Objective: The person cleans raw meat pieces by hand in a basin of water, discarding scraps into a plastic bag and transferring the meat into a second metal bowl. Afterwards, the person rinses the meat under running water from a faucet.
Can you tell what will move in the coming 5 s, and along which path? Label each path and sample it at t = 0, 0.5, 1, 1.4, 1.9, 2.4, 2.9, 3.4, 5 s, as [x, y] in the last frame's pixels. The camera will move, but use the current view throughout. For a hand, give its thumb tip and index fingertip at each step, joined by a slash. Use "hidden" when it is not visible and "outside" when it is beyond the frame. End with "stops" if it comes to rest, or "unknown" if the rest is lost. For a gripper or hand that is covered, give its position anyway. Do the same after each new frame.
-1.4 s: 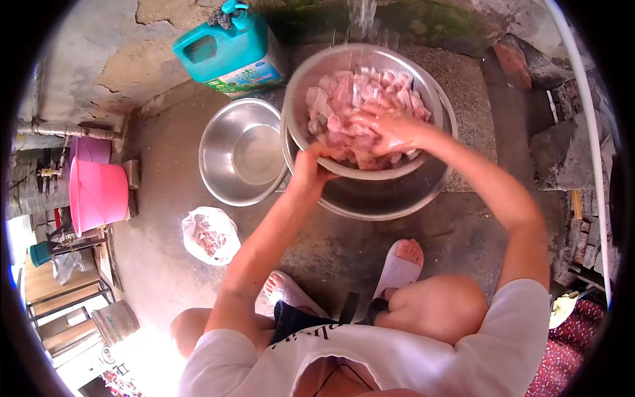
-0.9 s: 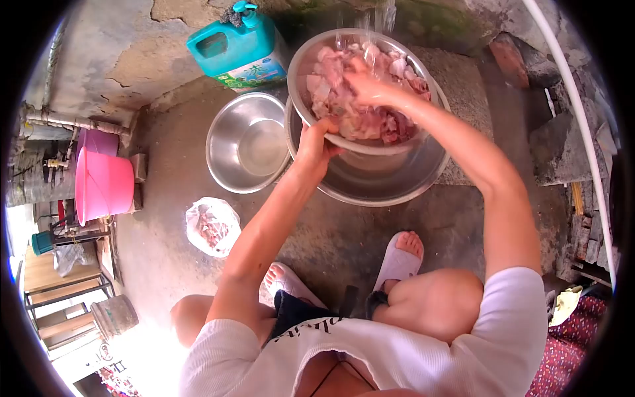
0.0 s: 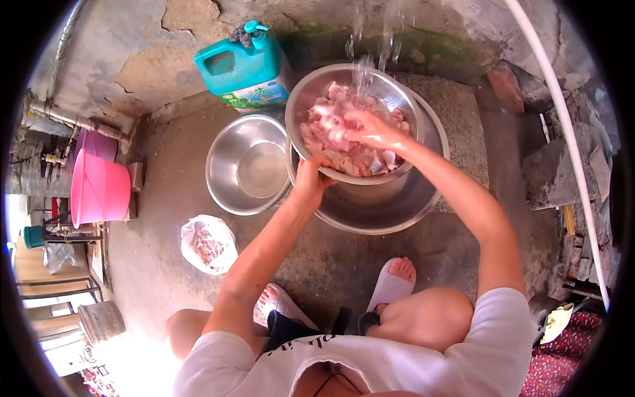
steel colander: [354, 124] [345, 120] [368, 125] [355, 125] [362, 124] [364, 117] [357, 125] [353, 103] hidden
pile of raw meat pieces: [352, 130] [343, 129] [363, 126] [353, 128] [362, 123] [364, 116] [358, 128] [355, 100] hidden
left hand: [326, 162]/[327, 152] [317, 157]/[315, 148] [335, 159]/[341, 154] [326, 159]/[328, 152] [327, 160]/[331, 159] [326, 155]/[329, 149] [325, 160]/[328, 156] [323, 146]/[325, 139] unknown
right hand: [351, 129]/[349, 112] [374, 153]/[368, 116] [342, 139]/[343, 114] [356, 155]/[353, 130] [346, 147]/[354, 140] [341, 133]/[346, 113] [374, 143]/[352, 115] [354, 133]/[329, 110] unknown

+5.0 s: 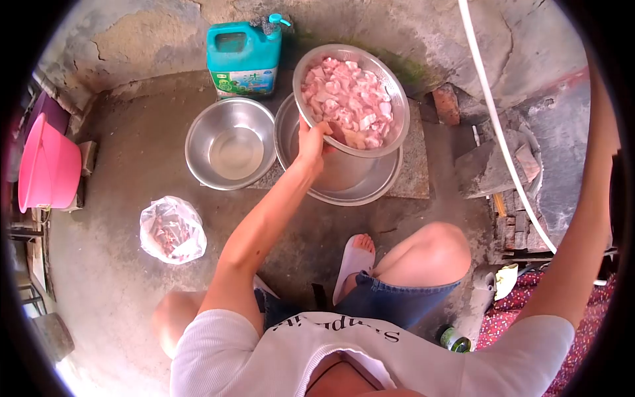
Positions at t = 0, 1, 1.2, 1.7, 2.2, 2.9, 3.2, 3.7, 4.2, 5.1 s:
steel colander: hidden [371, 117] [376, 118] [372, 118] [369, 121] [325, 133] [308, 131] [282, 113] [302, 116] [280, 123]
pile of raw meat pieces: hidden [364, 117] [368, 119] [368, 122] [369, 127] [326, 138] [309, 138] [284, 119] [303, 124] [281, 133]
small raw meat scrap: hidden hidden hidden hidden hidden [396, 86] [363, 93] [337, 143] [389, 114] hidden

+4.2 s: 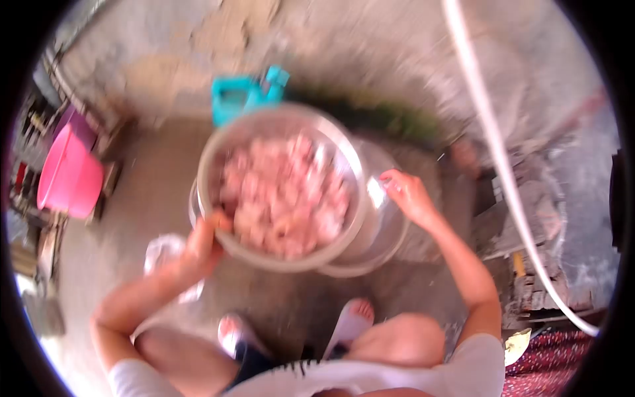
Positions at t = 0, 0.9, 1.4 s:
steel colander: [283, 187] [258, 194] [253, 204]
pile of raw meat pieces: [283, 196] [259, 205] [254, 213]
small raw meat scrap: [387, 181] hidden [361, 141]
left hand: [223, 221]/[225, 223] [207, 235]/[211, 232] [205, 240]/[215, 227]

